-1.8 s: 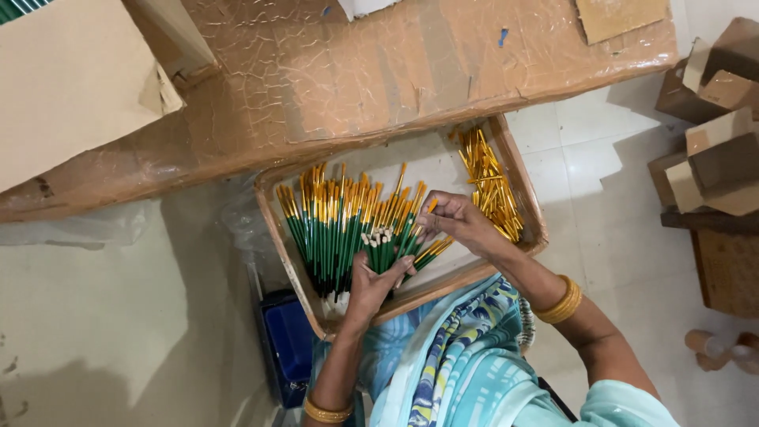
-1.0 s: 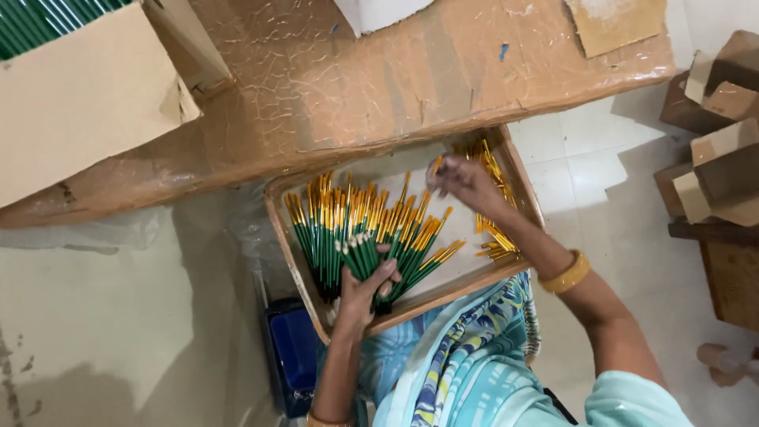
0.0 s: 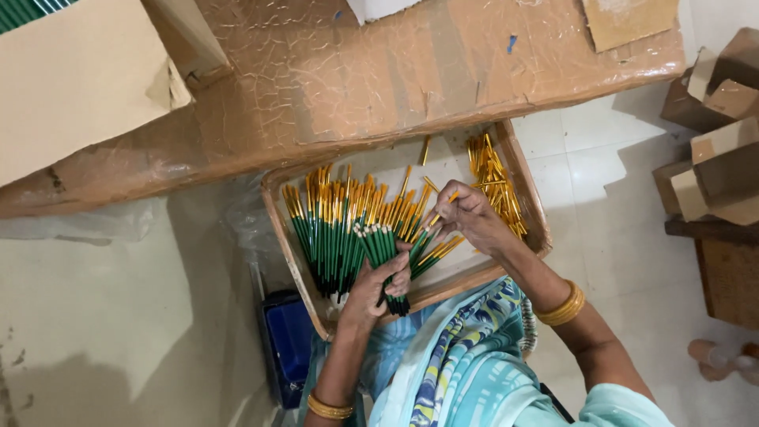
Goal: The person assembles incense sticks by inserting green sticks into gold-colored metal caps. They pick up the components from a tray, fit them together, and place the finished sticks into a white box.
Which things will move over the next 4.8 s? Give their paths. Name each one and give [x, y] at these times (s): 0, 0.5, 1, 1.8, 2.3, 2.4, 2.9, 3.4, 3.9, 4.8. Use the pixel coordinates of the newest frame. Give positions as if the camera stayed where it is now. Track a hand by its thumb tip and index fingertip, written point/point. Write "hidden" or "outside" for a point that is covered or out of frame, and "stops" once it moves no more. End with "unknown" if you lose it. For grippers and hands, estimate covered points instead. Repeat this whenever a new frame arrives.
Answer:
bundle of green sticks: [382, 253] [401, 272] [360, 268] [388, 261] [366, 271] [362, 268] [377, 252] [387, 266] [366, 267] [399, 264]
gold metal cap: [442, 209] [425, 220] hidden hidden hidden hidden hidden hidden hidden hidden
gold metal cap: [423, 151] [423, 151] [425, 176] [427, 213] hidden hidden hidden hidden hidden hidden
gold metal cap: [433, 185] [433, 185] [433, 185] [433, 185] [425, 174] [423, 173] [435, 213] [432, 220] hidden hidden
left hand: [402, 258]/[406, 249] [400, 279]/[402, 249] [375, 268]/[374, 260] [409, 257]/[407, 248] [379, 272]/[374, 264] [378, 268]/[377, 258] [403, 257]/[404, 247] [405, 265]/[405, 261] [383, 266]/[372, 255] [404, 271]/[406, 245]
right hand: [443, 206]/[443, 210] [421, 217]/[422, 221] [416, 159]/[415, 142] [428, 212]/[427, 215] [435, 187]/[433, 178] [427, 181]/[429, 174] [437, 206]/[433, 212] [429, 222]/[426, 228] [478, 175]/[475, 163] [428, 211]/[429, 217]

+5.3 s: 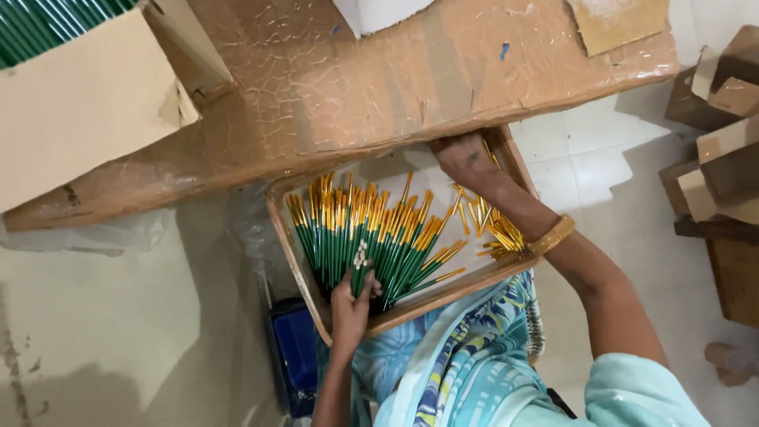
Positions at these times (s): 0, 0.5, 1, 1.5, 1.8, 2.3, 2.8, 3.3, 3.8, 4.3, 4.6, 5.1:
bundle of green sticks: [359, 273] [380, 251] [373, 273] [366, 259] [377, 257] [378, 258] [398, 273] [356, 268] [376, 259] [370, 273] [357, 266] [383, 258]
gold metal cap: hidden hidden hidden [443, 161] [437, 211] [438, 212] [426, 221] hidden hidden hidden hidden hidden
gold metal cap: hidden hidden hidden hidden hidden hidden hidden [421, 158] [433, 217] hidden hidden hidden
left hand: [371, 275]/[371, 264] [404, 257]/[407, 245] [383, 272]/[379, 264] [387, 263]/[388, 248] [399, 262]/[404, 250] [401, 263]/[405, 251] [393, 284]/[400, 255] [374, 269]/[374, 254] [402, 266]/[404, 252] [377, 277]/[375, 260] [371, 271]/[372, 258] [405, 263]/[410, 248]
right hand: [443, 150]/[433, 135] [434, 207]/[431, 213] [448, 171]/[437, 158] [443, 169]/[438, 160] [438, 205]/[433, 209] [441, 208]/[437, 213] [424, 217]/[421, 223] [428, 169]/[421, 159] [431, 214]/[430, 215] [440, 175]/[430, 157] [443, 158]/[432, 139] [438, 211]/[435, 215]

